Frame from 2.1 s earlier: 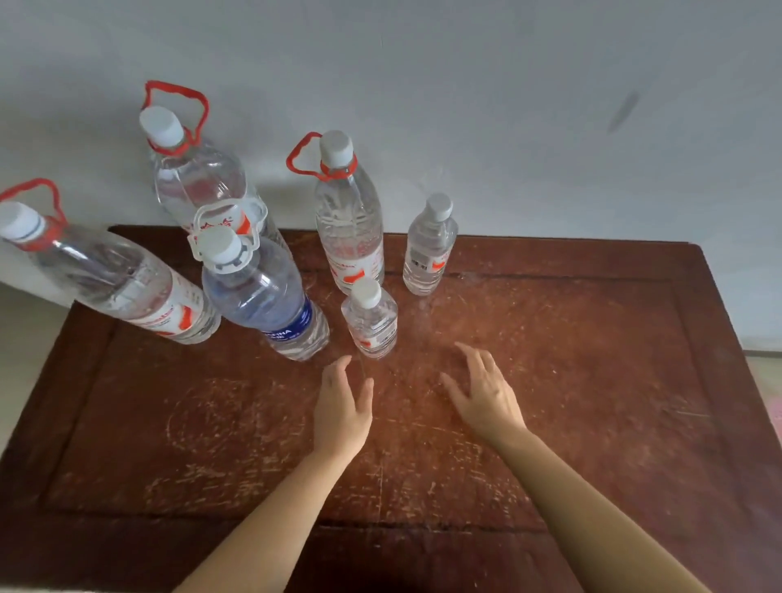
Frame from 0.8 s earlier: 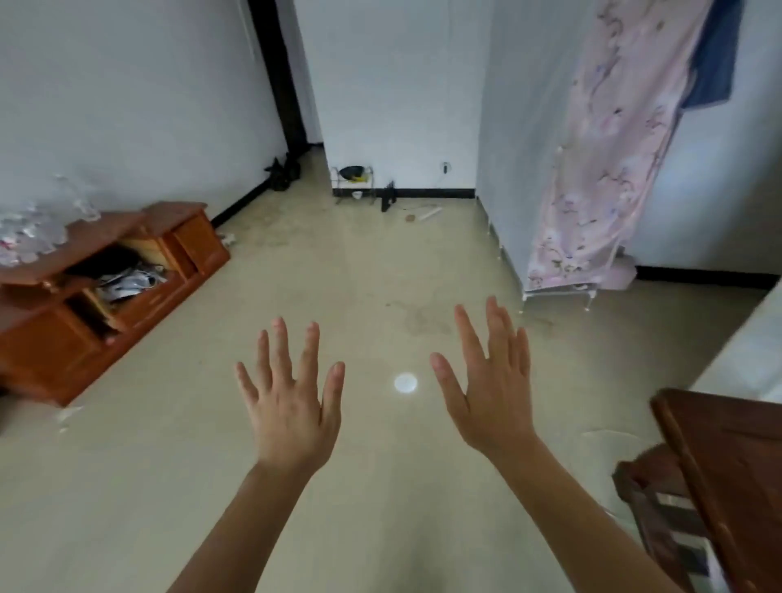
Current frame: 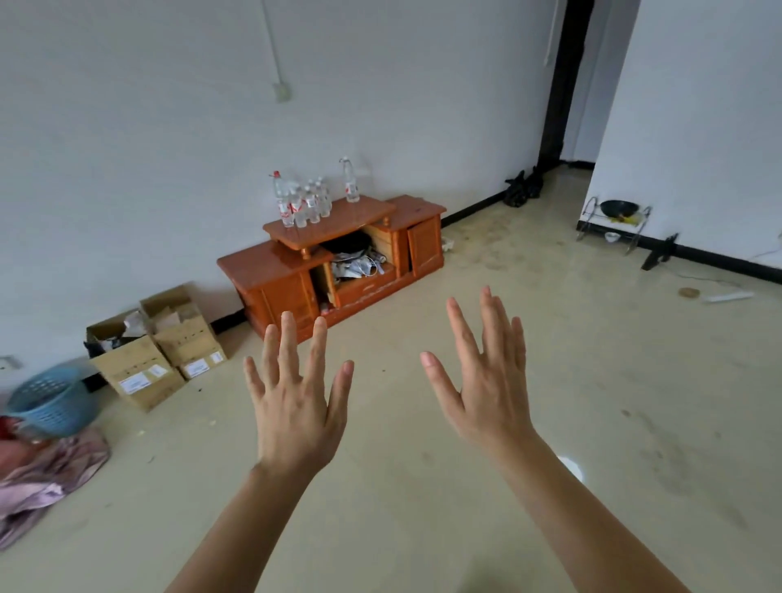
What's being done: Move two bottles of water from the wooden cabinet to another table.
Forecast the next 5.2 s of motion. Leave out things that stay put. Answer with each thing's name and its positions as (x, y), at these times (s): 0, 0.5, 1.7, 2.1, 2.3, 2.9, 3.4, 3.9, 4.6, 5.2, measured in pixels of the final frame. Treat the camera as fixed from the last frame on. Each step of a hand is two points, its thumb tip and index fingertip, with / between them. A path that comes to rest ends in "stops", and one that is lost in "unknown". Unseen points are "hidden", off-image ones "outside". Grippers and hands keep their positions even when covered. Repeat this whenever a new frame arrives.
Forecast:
small white-capped water bottle: hidden (299, 212) (299, 212) (299, 212) (299, 212) (299, 212) (299, 213) (302, 200) (373, 143) (486, 169)
small white-capped water bottle: hidden (313, 207) (313, 207) (313, 207) (313, 207) (313, 207) (315, 207) (330, 188) (394, 134) (481, 174)
left hand: (343, 364)/(317, 324) (334, 225)/(311, 205) (328, 149)/(315, 142) (306, 167)/(294, 164) (298, 173)/(287, 173) (304, 204)/(291, 205) (305, 211)/(290, 207) (307, 198)/(295, 193) (375, 148)/(374, 131) (476, 172)/(487, 155)
right hand: (429, 353)/(453, 300) (383, 220)/(394, 192) (352, 145)/(357, 133) (325, 161)/(328, 149) (314, 165)/(318, 158) (311, 205)/(317, 200) (312, 212)/(318, 206) (325, 191)/(334, 187) (399, 143)/(399, 124) (483, 184)/(489, 161)

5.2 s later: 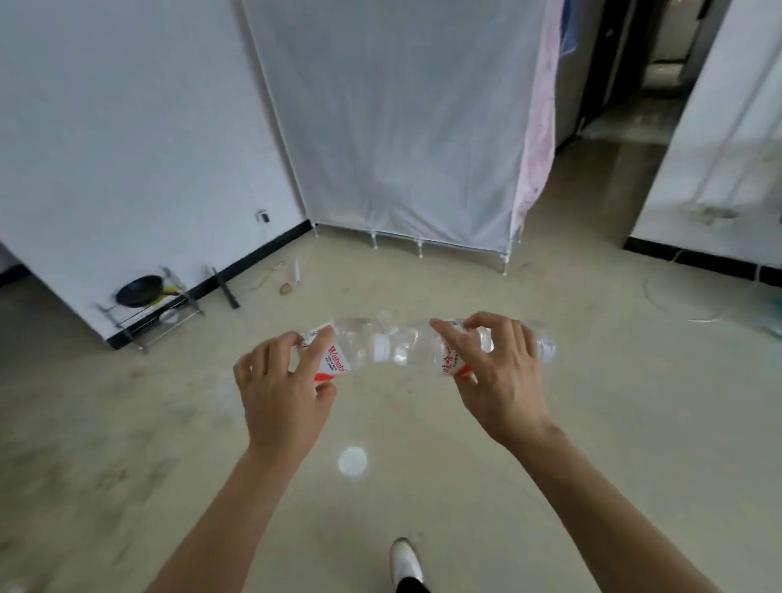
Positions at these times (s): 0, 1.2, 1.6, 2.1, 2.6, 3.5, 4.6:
small white-capped water bottle: (318, 357) outside outside outside outside outside outside
small white-capped water bottle: (464, 347) outside outside outside outside outside outside
left hand: (316, 383)/(322, 331) outside outside outside outside outside outside
right hand: (468, 355)/(445, 315) outside outside outside outside outside outside

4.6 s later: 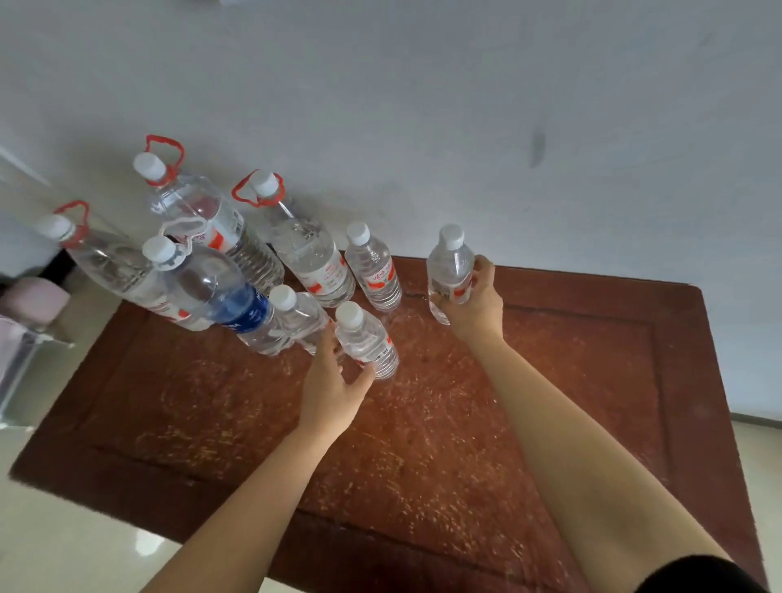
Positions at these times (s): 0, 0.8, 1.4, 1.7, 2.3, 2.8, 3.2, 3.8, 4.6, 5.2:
small white-capped water bottle: (367, 342) (342, 356) stops
left hand: (379, 366)/(343, 319) outside unknown
right hand: (431, 296)/(471, 261) outside unknown

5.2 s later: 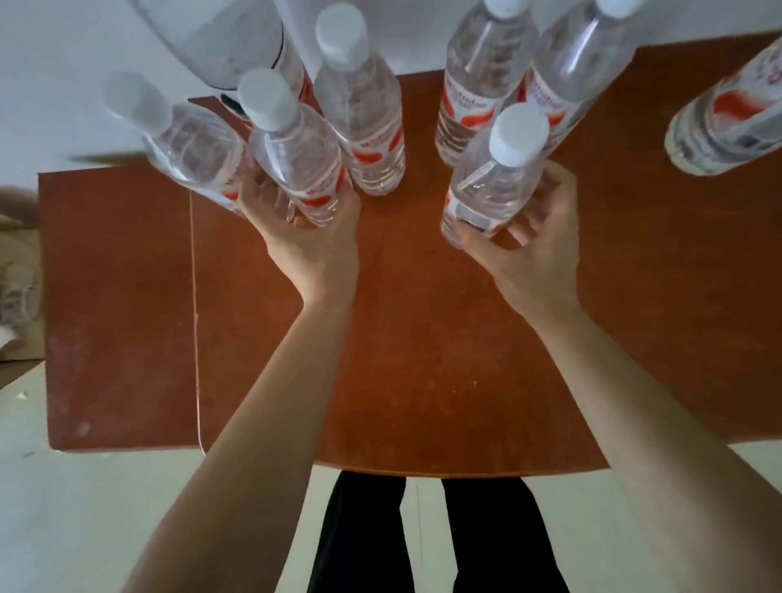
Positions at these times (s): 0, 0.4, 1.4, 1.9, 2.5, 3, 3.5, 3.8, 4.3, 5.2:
small white-capped water bottle: (299, 230) (292, 260) (159, 449) outside hidden hidden hidden hidden hidden hidden
small white-capped water bottle: (494, 181) (487, 219) (391, 462) hidden hidden hidden hidden hidden hidden hidden
right hand: (456, 229)/(519, 170) (446, 259)/(511, 203) (405, 522)/(431, 411) unknown

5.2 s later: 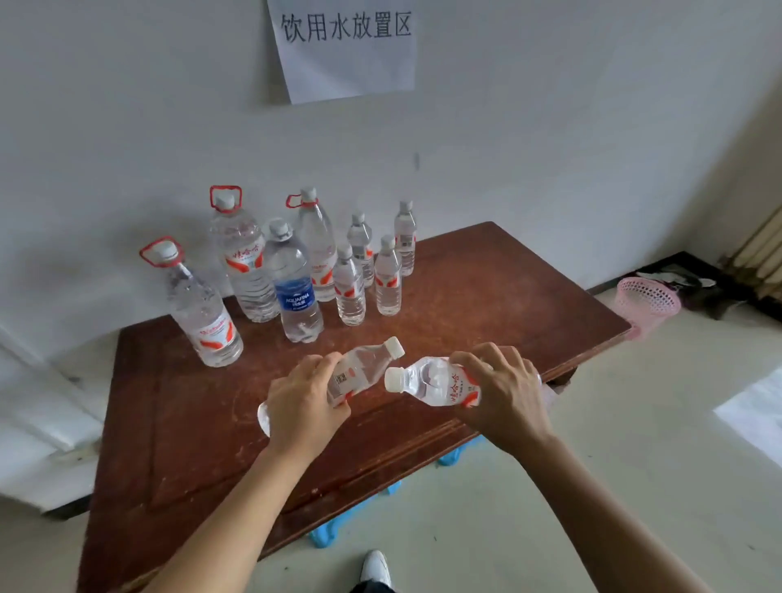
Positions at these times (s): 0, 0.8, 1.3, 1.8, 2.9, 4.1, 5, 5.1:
small white-capped water bottle: (336, 380) (374, 287) (377, 291) (382, 290) hidden hidden hidden hidden
small white-capped water bottle: (457, 383) (430, 260) (426, 263) (426, 255) hidden hidden hidden hidden
left hand: (344, 412)/(337, 360) (392, 298)/(358, 287) (398, 299)/(365, 291) (391, 295)/(359, 279) outside unknown
right hand: (451, 406)/(455, 359) (420, 264)/(436, 250) (419, 273)/(433, 255) (423, 263)/(447, 241) outside unknown

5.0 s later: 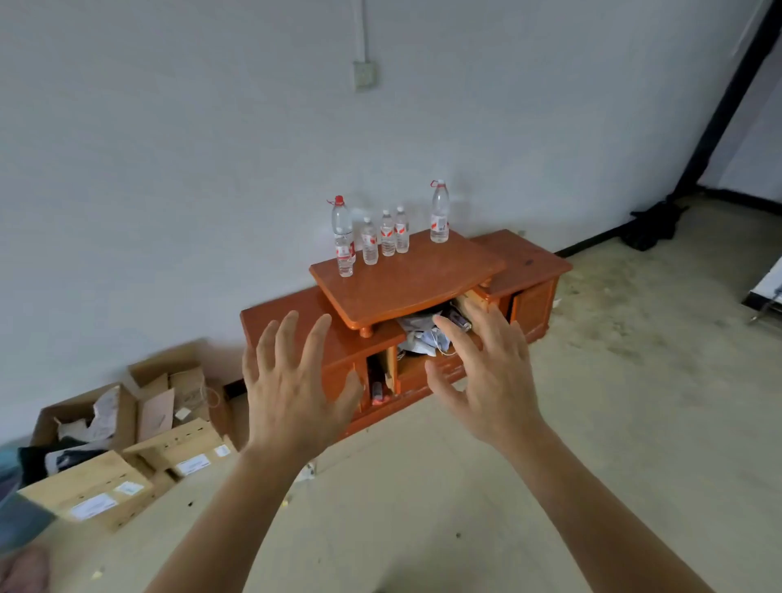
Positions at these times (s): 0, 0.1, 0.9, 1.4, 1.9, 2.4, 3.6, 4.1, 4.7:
small white-capped water bottle: (369, 242) (369, 242) (369, 242) (369, 242) (369, 242) (367, 240) (341, 211) (280, 327) outside
small white-capped water bottle: (402, 230) (402, 230) (402, 230) (402, 230) (402, 230) (402, 226) (362, 191) (285, 250) outside
left hand: (353, 373)/(323, 322) (365, 324)/(342, 283) (401, 204)/(389, 185) (382, 199)/(367, 183) (383, 223)/(361, 216) (378, 242)/(355, 239) (348, 221)/(336, 204) (292, 343)/(270, 311) unknown
right hand: (432, 362)/(440, 323) (429, 321)/(439, 287) (446, 199)/(454, 182) (409, 196)/(414, 181) (406, 211)/(414, 198) (399, 236)/(410, 228) (370, 200)/(363, 182) (298, 260)/(282, 225) outside

